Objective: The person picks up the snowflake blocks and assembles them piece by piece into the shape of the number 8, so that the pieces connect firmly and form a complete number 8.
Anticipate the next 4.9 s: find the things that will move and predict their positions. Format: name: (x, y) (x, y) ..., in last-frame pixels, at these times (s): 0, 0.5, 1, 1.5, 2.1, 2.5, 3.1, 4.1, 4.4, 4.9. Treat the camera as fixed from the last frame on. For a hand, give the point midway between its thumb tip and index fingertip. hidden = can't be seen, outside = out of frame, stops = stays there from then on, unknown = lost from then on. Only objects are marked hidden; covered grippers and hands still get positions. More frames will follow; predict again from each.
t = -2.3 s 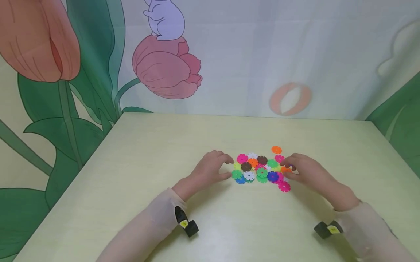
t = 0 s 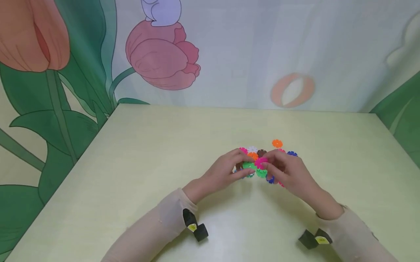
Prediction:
green snowflake block: (249, 167) (249, 167) (243, 167) (235, 162) (234, 161) (235, 162) (235, 163) (233, 168) stops
pink snowflake block: (261, 162) (260, 161) (255, 163) (246, 160) (246, 160) (247, 161) (246, 161) (243, 165) (242, 166) (240, 169)
yellow snowflake block: (276, 166) (276, 166) (276, 166) (276, 166) (275, 166) (270, 157) (258, 162) (253, 165) (252, 164) (248, 167)
left hand: (251, 165) (252, 166) (250, 164) (243, 159) (243, 158) (244, 160) (245, 160) (245, 163) (248, 162) (249, 166)
right hand: (258, 163) (257, 164) (254, 164) (269, 161) (270, 164) (267, 156) (255, 159) (250, 162) stops

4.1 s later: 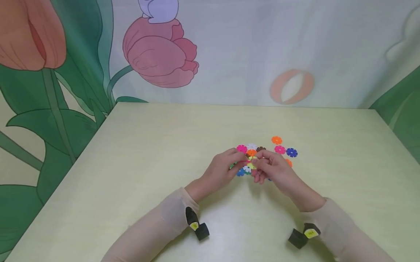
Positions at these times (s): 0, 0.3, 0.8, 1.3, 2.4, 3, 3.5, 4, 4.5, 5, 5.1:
green snowflake block: (232, 166) (235, 166) (232, 166) (229, 162) (226, 160) (225, 155) hidden hidden hidden hidden hidden
pink snowflake block: (242, 162) (242, 163) (239, 167) (234, 162) (232, 160) (231, 154) (231, 157) (226, 158) stops
yellow snowflake block: (252, 162) (251, 162) (247, 164) (243, 159) (240, 156) (238, 151) (236, 153) (230, 152) stops
white snowflake block: (248, 168) (248, 168) (248, 168) (248, 168) (251, 158) (248, 153) (246, 153) (241, 151) stops
left hand: (244, 161) (247, 159) (248, 164) (244, 159) (240, 156) (239, 151) stops
right hand: (250, 160) (248, 161) (248, 161) (249, 160) (248, 160) (245, 156) (242, 156) (249, 153) (257, 162) stops

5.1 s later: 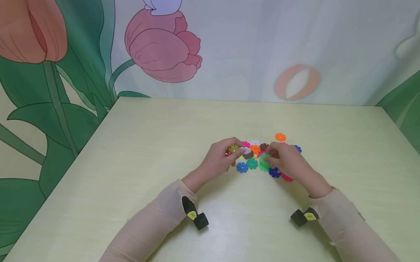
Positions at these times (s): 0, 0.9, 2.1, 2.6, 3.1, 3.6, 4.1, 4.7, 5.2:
yellow snowflake block: (233, 150) (235, 152) (237, 159) (232, 156) (234, 157) stops
white snowflake block: (245, 151) (246, 153) (243, 158) (239, 154) stops
green snowflake block: (264, 159) (255, 154) (252, 158) (249, 152) (248, 154) stops
pink snowflake block: (264, 155) (264, 155) (264, 155) (264, 155) (265, 157) (266, 156) (262, 152) (255, 157) (255, 157)
left hand: (243, 149) (244, 153) (250, 156) (246, 151) stops
right hand: (261, 157) (252, 153) (252, 156) (258, 149) (262, 154) (262, 154) (260, 153) (253, 158) (251, 159)

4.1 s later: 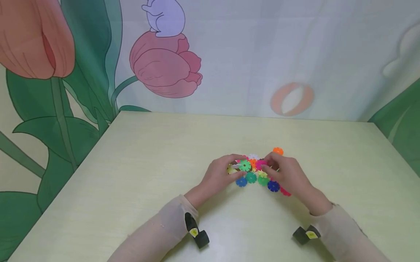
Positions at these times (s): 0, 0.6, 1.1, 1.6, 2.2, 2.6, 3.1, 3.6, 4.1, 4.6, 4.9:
green snowflake block: hidden hidden hidden (232, 195) (231, 203) stops
green snowflake block: (245, 166) (243, 164) (244, 166) (245, 164) (238, 168) (234, 167) stops
pink snowflake block: (261, 164) (254, 169) (254, 169) (254, 166) (249, 169) stops
orange snowflake block: hidden hidden (289, 174) (289, 174) (289, 174) (289, 174) (289, 174) (287, 172) (282, 169) (262, 167) (257, 167)
right hand: (258, 165) (252, 170) (250, 171) (251, 165) (249, 169) (262, 165) (275, 165) (279, 172) (277, 165) (258, 161) (255, 162)

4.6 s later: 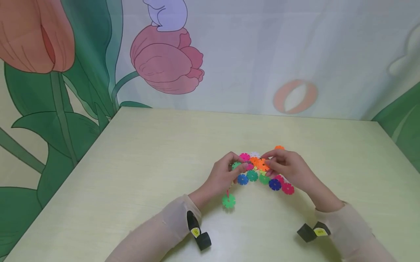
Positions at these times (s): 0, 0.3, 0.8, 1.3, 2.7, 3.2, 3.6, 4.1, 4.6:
green snowflake block: (229, 202) (229, 202) (231, 204) (235, 206) (238, 212) stops
pink snowflake block: (228, 193) (228, 194) (229, 195) (232, 196) (233, 203) stops
yellow snowflake block: hidden hidden hidden (233, 188) (229, 195) stops
pink snowflake block: (249, 167) (250, 167) (248, 168) (249, 167) (239, 169) stops
orange snowflake block: (264, 165) (260, 165) (256, 167) (257, 166) (247, 166) stops
pink snowflake block: (279, 180) (279, 180) (279, 180) (279, 180) (279, 180) (278, 179) (277, 179) (275, 166) (260, 167)
right hand: (260, 159) (257, 161) (254, 163) (254, 161) (273, 175) (271, 178) (272, 176) (272, 166) (261, 167)

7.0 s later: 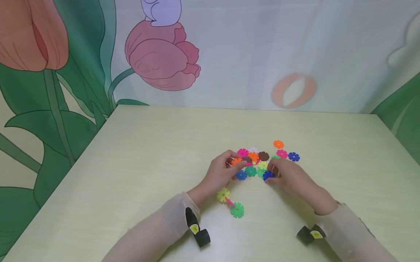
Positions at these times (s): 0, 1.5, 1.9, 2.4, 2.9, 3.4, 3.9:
green snowflake block: (237, 210) (242, 215) (243, 214) (250, 212) (247, 214) stops
pink snowflake block: (230, 203) (234, 207) (235, 208) (240, 208) (237, 209) stops
yellow snowflake block: (224, 195) (227, 199) (228, 200) (232, 202) (229, 204) stops
pink snowflake block: (247, 163) (252, 168) (250, 169) (246, 165) (240, 167) stops
dark blue snowflake block: (268, 175) (262, 168) (259, 169) (254, 163) (249, 165) (247, 164) (246, 163)
right hand: (262, 173) (257, 164) (254, 164) (252, 160) (251, 159) (258, 161) (259, 163)

